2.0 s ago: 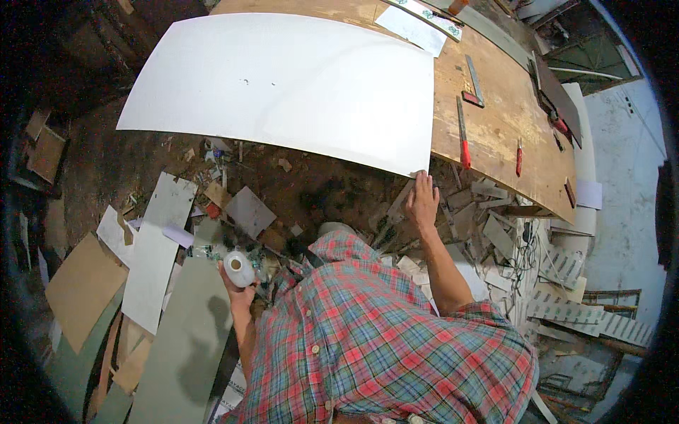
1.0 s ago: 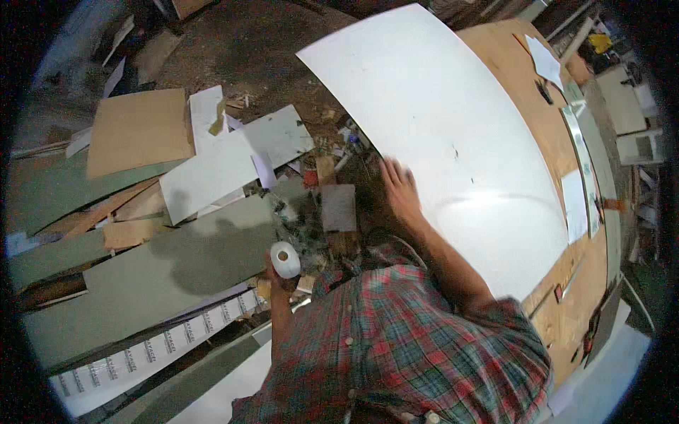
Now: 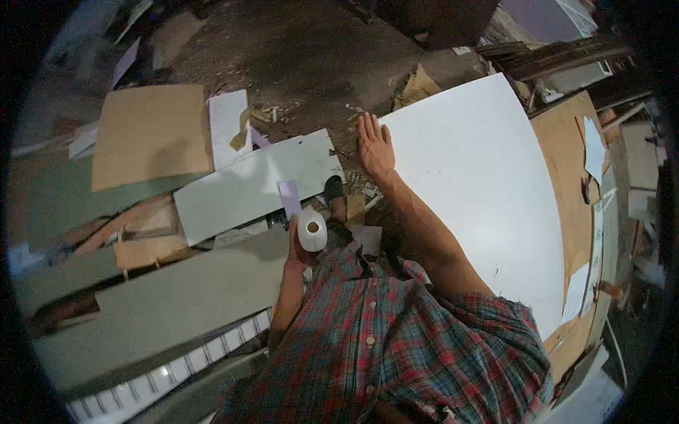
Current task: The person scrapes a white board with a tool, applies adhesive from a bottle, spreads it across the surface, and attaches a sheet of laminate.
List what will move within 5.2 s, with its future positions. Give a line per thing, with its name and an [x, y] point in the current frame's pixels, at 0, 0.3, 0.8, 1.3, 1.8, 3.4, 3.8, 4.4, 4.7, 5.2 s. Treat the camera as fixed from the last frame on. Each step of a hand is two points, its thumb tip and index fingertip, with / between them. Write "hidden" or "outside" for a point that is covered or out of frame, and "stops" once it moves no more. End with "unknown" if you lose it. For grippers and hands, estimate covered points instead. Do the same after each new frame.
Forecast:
white plastic bottle: [312, 230] [290, 169] [306, 122] [339, 99] [309, 134] [343, 113] [359, 96] [351, 73] [347, 71] [336, 29]
small wiping rag: hidden hidden [458, 306] [506, 238] hidden [517, 108] [413, 76] [380, 69] [378, 82] [358, 76]
left hand: [289, 217]/[313, 216] [271, 153]/[293, 155] [298, 104]/[313, 116] [335, 69]/[349, 91] [295, 104]/[314, 120] [340, 98]/[352, 95] [348, 74]/[364, 87] [339, 49]/[353, 63] [332, 47]/[337, 61] [335, 12]/[317, 13]
right hand: [365, 142]/[363, 118] [385, 173]/[383, 146] [438, 299]/[455, 303] [485, 241]/[500, 241] [437, 108]/[441, 92] [517, 115]/[517, 117] [417, 84]/[412, 81] [383, 73]/[388, 75] [377, 77]/[382, 80] [359, 68]/[354, 76]

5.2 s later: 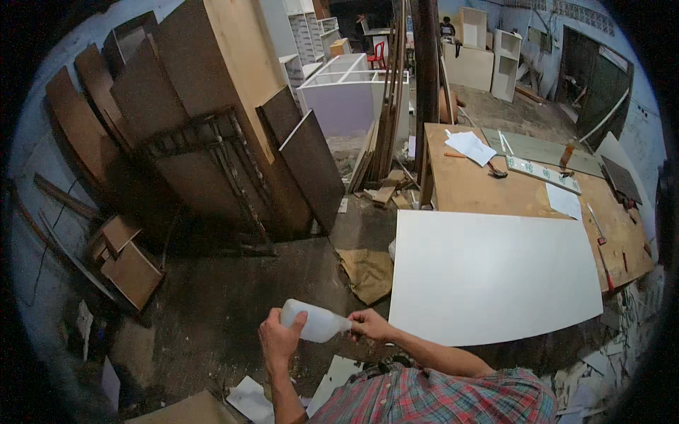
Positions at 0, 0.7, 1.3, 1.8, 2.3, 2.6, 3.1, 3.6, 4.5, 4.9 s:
white plastic bottle: [315, 321] [338, 342] [317, 372] [337, 353] [342, 383] [344, 400] [315, 349] [343, 397] [377, 340] [404, 334]
small wiping rag: [349, 328] [350, 300] hidden hidden hidden hidden hidden hidden hidden hidden
left hand: [306, 313]/[286, 317] [320, 345]/[342, 344] [305, 380]/[332, 374] [321, 354]/[344, 353] [327, 390]/[351, 381] [330, 406]/[354, 397] [302, 355]/[317, 351] [333, 393]/[346, 383] [373, 349]/[377, 348] [389, 336]/[404, 329]
right hand: [345, 324]/[345, 330] [358, 299]/[352, 294] [435, 229]/[441, 219] [525, 227]/[535, 223] [389, 228]/[394, 213] [384, 276]/[380, 259] [377, 342]/[370, 322] [407, 225]/[407, 212] [547, 233]/[551, 228] [510, 231]/[514, 220]

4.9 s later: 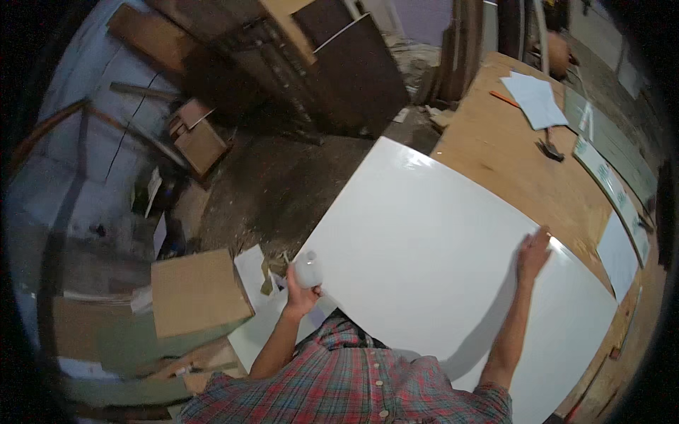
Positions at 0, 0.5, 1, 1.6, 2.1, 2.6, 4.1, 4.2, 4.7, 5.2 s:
white plastic bottle: [308, 270] [310, 285] [313, 273] [352, 293] [471, 408] outside hidden hidden hidden hidden
small wiping rag: hidden [388, 178] [317, 262] [407, 375] outside outside hidden hidden hidden hidden
left hand: [288, 263]/[313, 266] [292, 285]/[317, 282] [301, 276]/[319, 268] [351, 271]/[370, 285] [484, 383]/[473, 388] outside [546, 417]/[542, 410] [541, 420]/[537, 413] [535, 421]/[531, 415] [529, 422]/[526, 417]
right hand: [530, 237]/[546, 227] [384, 183]/[386, 177] [318, 262]/[319, 260] [352, 316]/[356, 310] outside outside unknown

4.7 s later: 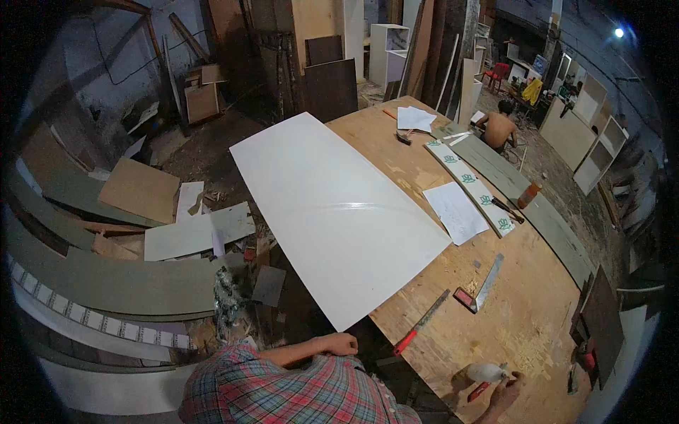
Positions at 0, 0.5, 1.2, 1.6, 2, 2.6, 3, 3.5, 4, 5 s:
large board with one white and one dark brown face: [334, 212] [334, 212] [334, 212] [334, 212] [334, 212] [320, 210] [323, 207] [327, 202] [323, 201] [325, 155]
small wiping rag: hidden hidden [379, 333] [319, 277] hidden hidden hidden hidden hidden hidden
left hand: [357, 353]/[355, 349] [350, 353]/[350, 350] [302, 334]/[300, 334] [262, 312]/[265, 316] [242, 302]/[242, 305] [235, 168]/[238, 174] [234, 159]/[237, 166] [238, 161]/[238, 168] [242, 162]/[240, 167] [247, 85]/[249, 94]
right hand: [508, 381]/[512, 377] [493, 383]/[496, 379] [374, 333]/[380, 317] [315, 284]/[321, 261] [308, 281]/[311, 264] [306, 285]/[309, 269] [303, 286]/[316, 276] [279, 258]/[287, 272] [275, 238]/[275, 238] [280, 129]/[276, 145]

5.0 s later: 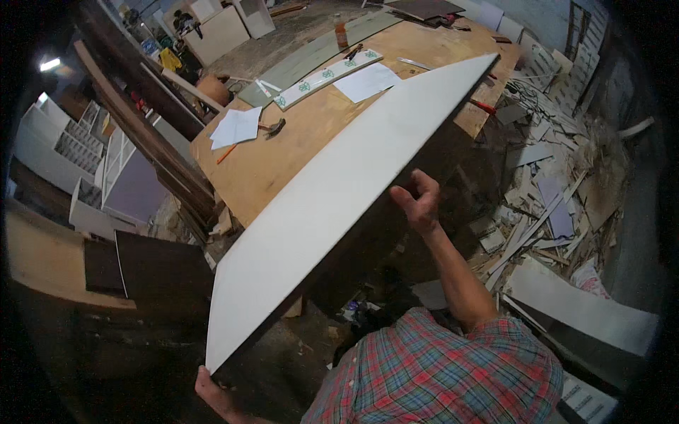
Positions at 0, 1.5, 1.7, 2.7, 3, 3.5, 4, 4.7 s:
large board with one white and one dark brown face: [334, 196] [253, 141] [270, 134] [282, 181] [290, 194] [288, 200] stops
left hand: [199, 364]/[212, 363] [134, 246]/[137, 238] [150, 208]/[156, 200] [178, 257]/[186, 259] [192, 269]/[204, 269] [200, 268]/[213, 271] [203, 265]/[209, 273] [320, 248]/[307, 232]
right hand: [392, 188]/[414, 195] [270, 144]/[273, 136] [320, 222]/[323, 216] [314, 272]/[320, 270] [330, 280]/[333, 276] [327, 282]/[338, 283] [339, 245]/[343, 225] [363, 188]/[365, 171]

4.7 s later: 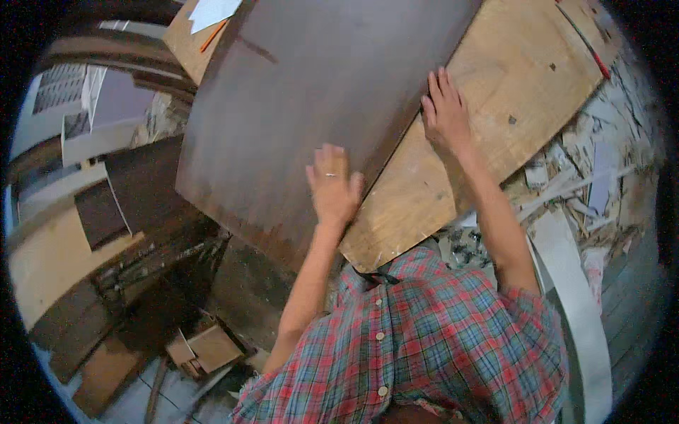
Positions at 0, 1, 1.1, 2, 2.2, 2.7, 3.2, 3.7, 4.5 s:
large board with one white and one dark brown face: [313, 106] [287, 108] [286, 107] [295, 91] [305, 92] [328, 60] stops
dark brown panel with white edge: [146, 185] [146, 185] [146, 185] [146, 185] [146, 185] [146, 185] [146, 185] [120, 197] [152, 158]
left hand: [353, 176]/[335, 151] [254, 213]/[262, 208] [246, 202]/[255, 199] [292, 225]/[297, 223] [294, 230]/[295, 223] [195, 237]/[200, 233] [144, 223]/[144, 225] [147, 222]/[148, 224] [172, 228]/[176, 222]
right hand: [426, 98]/[435, 73] [382, 169]/[397, 143] [368, 185]/[384, 160] [362, 192]/[381, 166] [366, 189]/[386, 166] [231, 203]/[228, 187] [164, 207]/[167, 196] [127, 202]/[130, 181] [146, 164]/[152, 156]

